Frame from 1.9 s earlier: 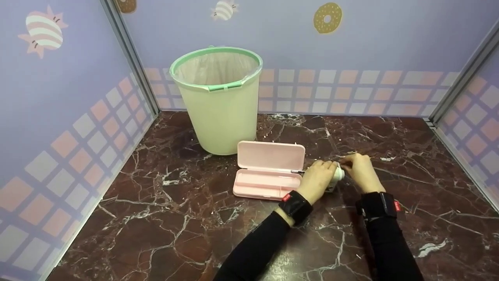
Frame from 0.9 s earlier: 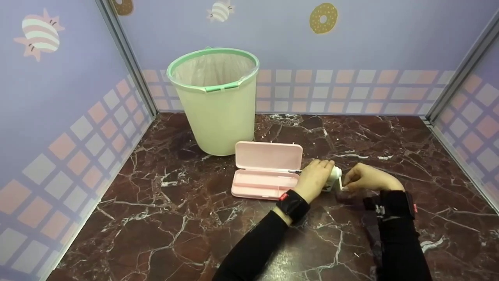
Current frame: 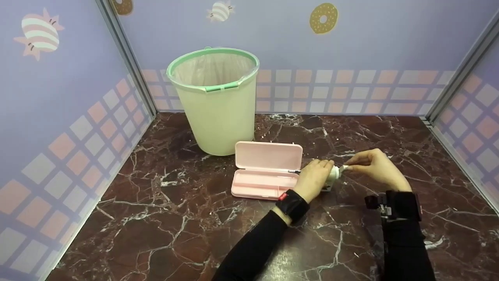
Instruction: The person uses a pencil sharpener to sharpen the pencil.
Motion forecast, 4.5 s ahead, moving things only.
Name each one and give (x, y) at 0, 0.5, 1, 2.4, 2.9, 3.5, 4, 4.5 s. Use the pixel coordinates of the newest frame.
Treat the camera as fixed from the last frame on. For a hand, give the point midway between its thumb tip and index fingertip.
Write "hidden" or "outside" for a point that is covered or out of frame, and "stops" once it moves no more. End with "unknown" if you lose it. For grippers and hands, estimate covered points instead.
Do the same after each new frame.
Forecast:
right hand: (342, 164) (339, 154) (335, 156) (344, 182) (345, 170) (342, 159) (336, 160) (335, 177)

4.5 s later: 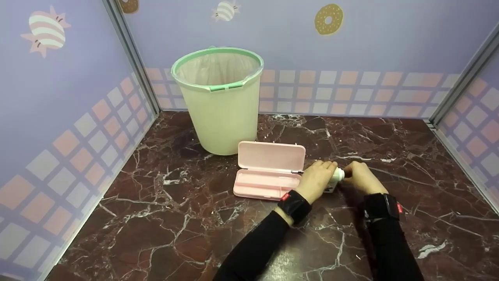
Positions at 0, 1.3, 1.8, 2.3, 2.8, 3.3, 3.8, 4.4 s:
right hand: (338, 179) (346, 164) (340, 156) (337, 164) (339, 184) (345, 187) (347, 170) (342, 156)

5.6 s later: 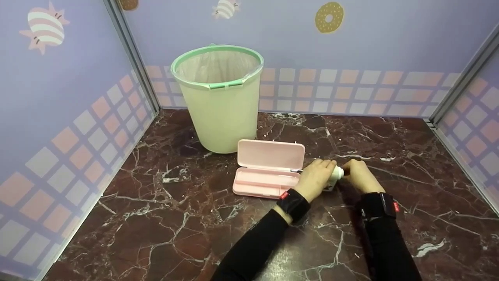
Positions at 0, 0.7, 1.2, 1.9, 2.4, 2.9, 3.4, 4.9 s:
left hand: (330, 168) (329, 168) (328, 167) (327, 164) (328, 166) (329, 165) (329, 169) (305, 166)
right hand: (337, 175) (343, 187) (347, 176) (346, 164) (340, 157) unknown

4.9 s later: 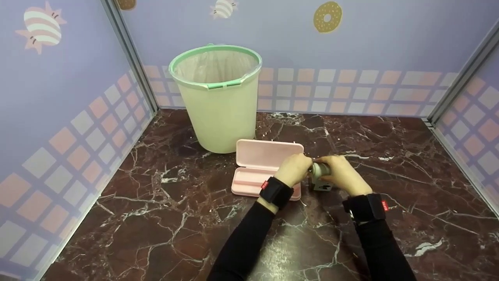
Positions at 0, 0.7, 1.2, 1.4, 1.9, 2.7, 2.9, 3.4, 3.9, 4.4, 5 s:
black pencil: hidden (307, 171) (303, 171) (303, 171) (295, 170) (278, 166) (275, 167) (268, 171) (260, 176) (261, 179) (254, 181)
left hand: (304, 166) (303, 167) (295, 165) (295, 165) (285, 168) (271, 166) (268, 167) (260, 170) (254, 162) (254, 160) (243, 165)

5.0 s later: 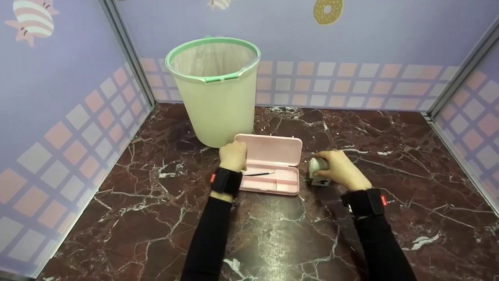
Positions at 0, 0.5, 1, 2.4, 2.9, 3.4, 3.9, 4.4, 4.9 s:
white hand-crank pencil sharpener: (320, 171) (324, 170) (324, 170) (319, 171) (320, 172) (317, 168) (315, 161) (307, 163) (305, 165)
left hand: (242, 160) (230, 162) (226, 163) (295, 160) (301, 167) (306, 171) (304, 164) (298, 162) (295, 158)
right hand: (312, 160) (295, 182) (290, 182) (311, 163) (314, 165) (315, 161) (314, 149) (301, 156) (303, 161)

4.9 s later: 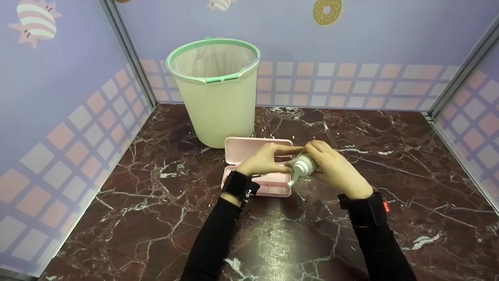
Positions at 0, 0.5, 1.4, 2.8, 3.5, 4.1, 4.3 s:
white hand-crank pencil sharpener: (305, 165) (309, 158) (305, 148) (308, 149) (298, 145) (303, 152) (304, 154)
clear shavings drawer: hidden hidden hidden (324, 156) (338, 147) (332, 128) (314, 100)
left hand: (295, 158) (301, 160) (298, 149) (302, 150) (292, 146) (296, 152) (296, 152)
right hand: (303, 161) (306, 156) (308, 150) (316, 154) (342, 142) (338, 124) (323, 102)

